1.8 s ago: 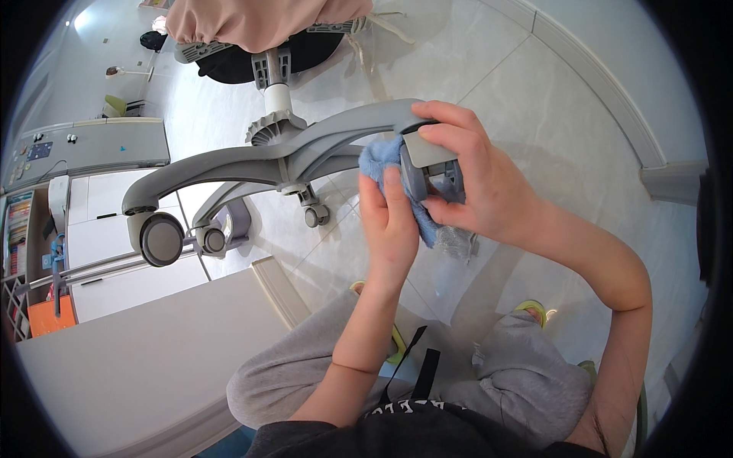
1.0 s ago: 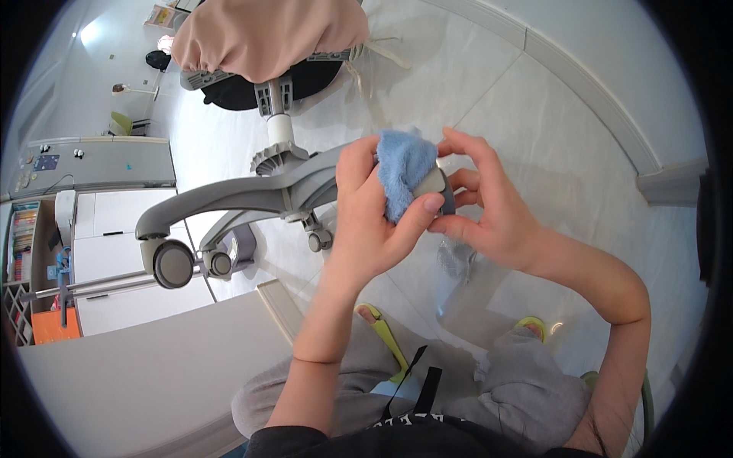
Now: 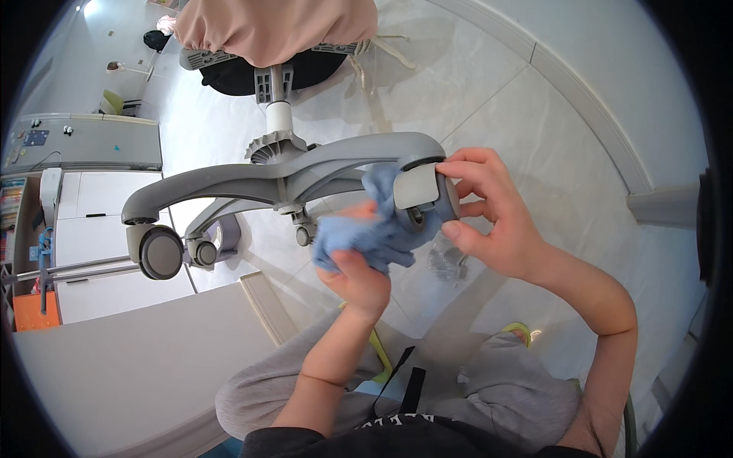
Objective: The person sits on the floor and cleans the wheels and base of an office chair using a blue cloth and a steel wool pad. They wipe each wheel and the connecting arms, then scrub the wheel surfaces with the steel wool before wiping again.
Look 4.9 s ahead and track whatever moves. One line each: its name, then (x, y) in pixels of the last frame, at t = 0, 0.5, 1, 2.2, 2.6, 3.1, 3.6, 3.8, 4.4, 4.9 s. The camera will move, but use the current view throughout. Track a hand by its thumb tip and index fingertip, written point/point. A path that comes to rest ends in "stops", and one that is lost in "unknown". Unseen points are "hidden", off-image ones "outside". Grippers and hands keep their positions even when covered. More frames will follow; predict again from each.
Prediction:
blue cloth: (369, 229) (424, 175) (396, 227) (443, 272) (403, 244) (410, 228) (420, 233) (427, 234) (413, 230) (412, 232)
gray chair caster wheel: (425, 195) (448, 200) (425, 190) (429, 192) (429, 192) (426, 185) (422, 183) (425, 186) stops
left hand: (331, 256)/(353, 202) (447, 201)/(436, 174) (436, 254)/(408, 247) (424, 269)/(429, 260) (370, 252)/(387, 229) (425, 220)/(407, 193) (415, 214)/(403, 181) (423, 222)/(399, 184) (422, 227)/(391, 188) (418, 225)/(392, 191)
right hand: (449, 236)/(441, 173) (453, 230)/(446, 169) (446, 228)/(438, 171) (467, 283)/(469, 255) (474, 232)/(479, 204) (432, 213)/(417, 202) (444, 209)/(421, 202) (436, 202)/(425, 199) (414, 203)/(410, 180) (412, 205)/(412, 178)

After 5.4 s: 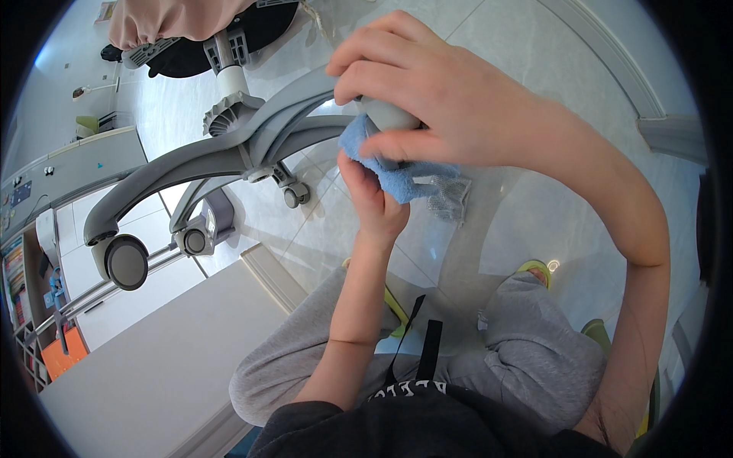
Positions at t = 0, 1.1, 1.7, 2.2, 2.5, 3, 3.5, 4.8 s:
blue cloth: (392, 176) (390, 178) (384, 184) (389, 180) (387, 182) (357, 156) (398, 174) (445, 202)
gray chair caster wheel: (392, 121) (388, 122) (390, 128) (393, 124) (393, 124) (386, 131) (390, 119) (408, 122)
left hand: (399, 166)/(356, 134) (395, 166)/(356, 136) (392, 166)/(349, 137) (393, 165)/(356, 137) (391, 165)/(353, 138) (392, 168)/(355, 142) (400, 166)/(374, 147) (386, 167)/(356, 123)
right hand: (380, 145)/(360, 100) (378, 149)/(355, 103) (378, 148)/(353, 101) (372, 144)/(350, 93) (383, 148)/(342, 93) (383, 151)/(338, 101) (374, 146)/(345, 93) (458, 198)/(447, 186)

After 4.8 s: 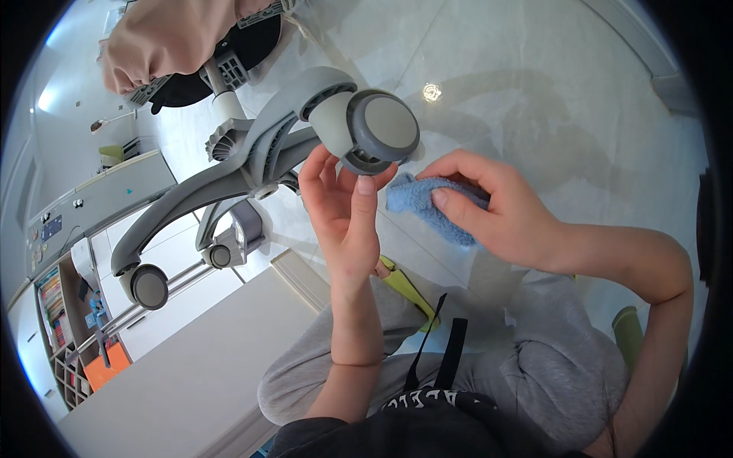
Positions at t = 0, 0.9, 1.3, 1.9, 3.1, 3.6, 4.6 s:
blue cloth: (428, 204) (452, 175) (456, 200) (447, 210) (418, 170) (379, 174) (373, 123)
gray chair caster wheel: (369, 129) (367, 129) (357, 133) (364, 130) (366, 134) (366, 134) (348, 131)
left hand: (362, 176)/(326, 137) (365, 171)/(323, 136) (344, 171)/(322, 130) (346, 180)/(318, 134) (364, 178)/(321, 136) (356, 181)/(324, 134) (327, 163)/(327, 117)
right hand: (442, 199)/(430, 186) (448, 159)/(436, 151) (446, 166)/(437, 164) (439, 173)/(431, 173) (439, 193)/(388, 175) (430, 191)/(385, 172) (387, 148)/(362, 115)

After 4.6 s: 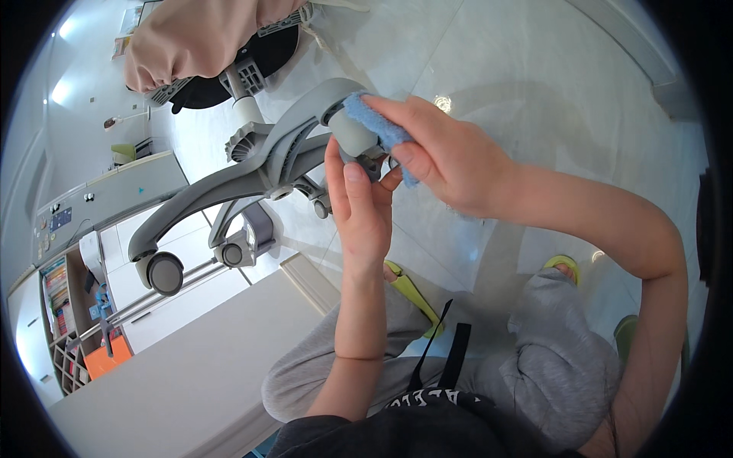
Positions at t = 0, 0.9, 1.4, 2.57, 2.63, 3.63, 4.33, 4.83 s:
blue cloth: (384, 129) (439, 172) (488, 204) (380, 186) (385, 186) (381, 239) (587, 179) (558, 189)
gray steel wool scouring pad: (463, 205) (463, 205) hidden (510, 231) (513, 235) (545, 200) (669, 190) (683, 198)
left hand: (341, 163)/(342, 123) (353, 169)/(383, 146) (476, 197)/(475, 191) (371, 169)/(349, 152) (376, 164)/(356, 146) (365, 230)/(350, 212) (599, 167)/(596, 132) (558, 164)/(575, 142)
right hand: (395, 152)/(374, 122) (388, 109)/(409, 148) (492, 122)/(486, 123) (525, 236)/(515, 231) (531, 238)/(521, 233) (560, 201)/(556, 192) (679, 181)/(677, 176) (694, 194)/(692, 190)

